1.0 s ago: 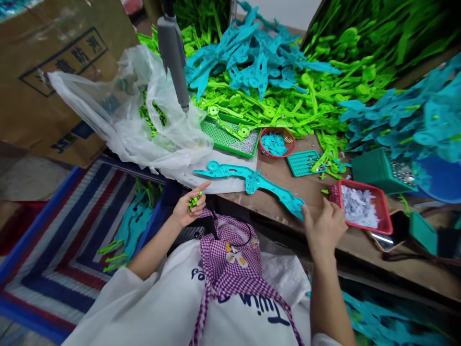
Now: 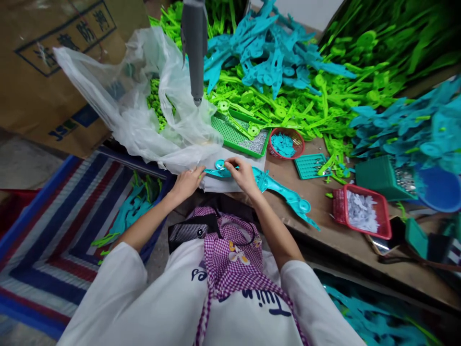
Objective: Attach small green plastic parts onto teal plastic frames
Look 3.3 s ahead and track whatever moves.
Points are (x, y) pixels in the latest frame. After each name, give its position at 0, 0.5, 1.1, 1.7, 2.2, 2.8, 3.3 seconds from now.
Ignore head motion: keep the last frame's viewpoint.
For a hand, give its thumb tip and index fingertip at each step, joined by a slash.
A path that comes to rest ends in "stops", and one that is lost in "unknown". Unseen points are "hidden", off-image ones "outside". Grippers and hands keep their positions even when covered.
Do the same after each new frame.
handful of small green parts: (205, 187) (196, 173) (196, 173) (217, 182) (275, 177) (282, 179) (282, 180)
small green plastic part: hidden hidden hidden hidden (307, 196) (319, 209) hidden
left hand: (205, 173)/(205, 168) (205, 174)/(207, 169) (205, 175)/(206, 171) (222, 182)/(229, 168) (290, 178)/(291, 175) (289, 193)/(287, 183) (288, 193)/(286, 184)
right hand: (225, 161)/(225, 163) (222, 169)/(220, 168) (219, 174)/(216, 172) (220, 186)/(216, 184) (314, 193)/(308, 190) (323, 210)/(316, 206) (313, 210)/(307, 206)

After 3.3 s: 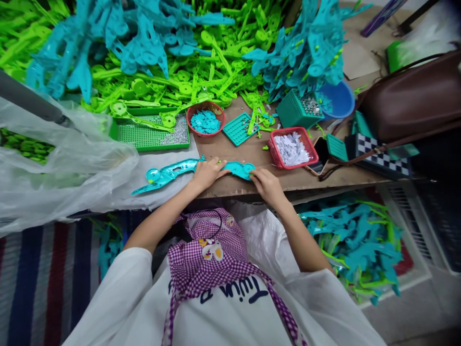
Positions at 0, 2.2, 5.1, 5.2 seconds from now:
teal plastic frame: (202, 165) outside hidden hidden
handful of small green parts: (219, 161) (176, 183) hidden hidden
left hand: (229, 171)/(225, 162) (190, 184)/(190, 178) unknown
right hand: (251, 176)/(247, 174) (372, 5)/(361, 24) (206, 199)/(201, 201) (205, 199)/(199, 200)

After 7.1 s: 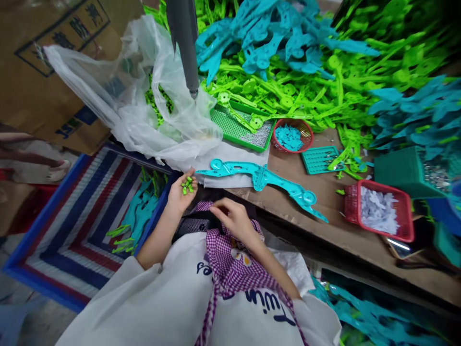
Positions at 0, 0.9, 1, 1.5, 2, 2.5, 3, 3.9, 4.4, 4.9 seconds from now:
handful of small green parts: (187, 185) (186, 186) (187, 183) (191, 182) (193, 183) (187, 191) (210, 194) (287, 175) hidden hidden
small green plastic part: hidden hidden hidden hidden hidden hidden (231, 197) (324, 201) (316, 204) (334, 212)
left hand: (189, 175)/(194, 171) (196, 178)/(197, 177) (199, 178)/(199, 175) (205, 176)/(204, 175) (204, 176)/(203, 176) (180, 180)/(187, 175) (212, 180)/(217, 180) (295, 184)/(292, 180) (296, 182)/(289, 180) (311, 184)/(305, 183)
right hand: (216, 206)/(216, 209) (221, 176)/(224, 174) (224, 174)/(225, 172) (221, 174)/(219, 173) (218, 176)/(215, 178) (200, 175)/(197, 171) (239, 192)/(234, 194) (322, 201)/(318, 201) (315, 206)/(311, 203) (326, 216)/(334, 201)

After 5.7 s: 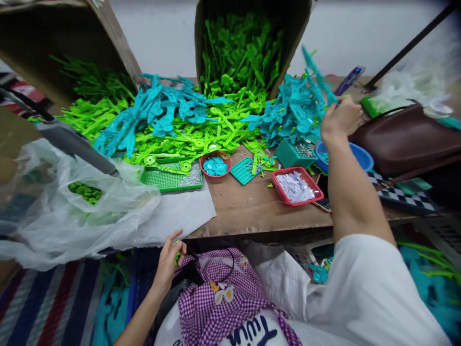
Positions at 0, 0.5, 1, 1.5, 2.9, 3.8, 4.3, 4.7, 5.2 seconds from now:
teal plastic frame: hidden hidden (165, 109) (178, 111) (215, 227) (215, 227) (216, 227) (217, 224) (216, 222)
handful of small green parts: (177, 258) (164, 262) (160, 275) (164, 274) (148, 260) (156, 255) (157, 243) stops
small green plastic part: hidden hidden hidden hidden hidden (166, 224) (180, 234) (179, 232) (176, 233)
left hand: (183, 240)/(184, 232) (168, 251)/(169, 249) (162, 255)/(163, 266) (169, 251)/(175, 257) (141, 254)/(146, 240) (155, 249)/(157, 243) (164, 236)/(164, 233) stops

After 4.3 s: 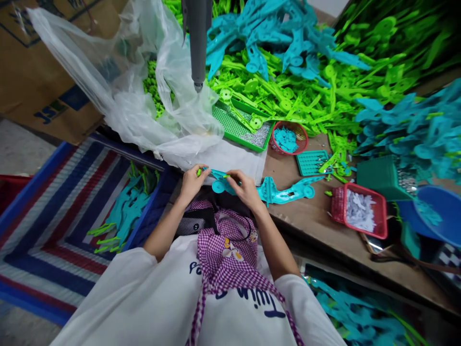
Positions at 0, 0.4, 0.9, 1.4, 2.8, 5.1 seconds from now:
teal plastic frame: (268, 191) (269, 190) (268, 188) (267, 191) (253, 191) outside
handful of small green parts: (200, 172) (199, 173) (199, 173) (188, 175) hidden (218, 175)
small green plastic part: (227, 177) (226, 175) (222, 174) (219, 175) (211, 170) hidden
left hand: (209, 170)/(208, 168) (209, 170)/(208, 170) (208, 170)/(208, 171) (191, 161)/(195, 160) (282, 199)/(281, 191) (229, 173)/(221, 179)
right hand: (227, 178)/(225, 175) (226, 176)/(223, 175) (223, 177)/(218, 176) (218, 176)/(216, 166) (314, 187)/(309, 186) outside

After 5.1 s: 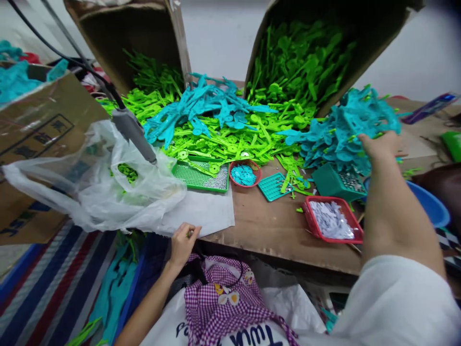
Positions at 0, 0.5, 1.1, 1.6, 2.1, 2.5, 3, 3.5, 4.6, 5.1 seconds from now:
teal plastic frame: hidden hidden (214, 112) (217, 135) (233, 232) (240, 230) (228, 235) (228, 231) (229, 233) (230, 234)
handful of small green parts: (189, 233) hidden hidden (188, 222) (178, 256) (185, 252) (193, 251) hidden hidden (175, 239)
small green plastic part: hidden hidden hidden hidden hidden hidden hidden (200, 226) (187, 221) (187, 223)
left hand: (199, 228)/(195, 235) (203, 220)/(199, 227) (202, 219)/(199, 226) (193, 220)/(196, 212) (182, 242)/(184, 246) (189, 244)/(193, 238) (199, 254)/(197, 245) (190, 231)/(185, 217) (193, 237)/(189, 225) (190, 236)/(183, 223)
right hand: (361, 127)/(382, 130) (210, 135)/(213, 132) (227, 126)/(229, 128) (247, 193)/(243, 195) (280, 260)/(277, 259) (284, 226)/(279, 226) (236, 240)/(231, 230) (201, 227)/(200, 222) (186, 224)/(186, 223) (186, 228)/(183, 220)

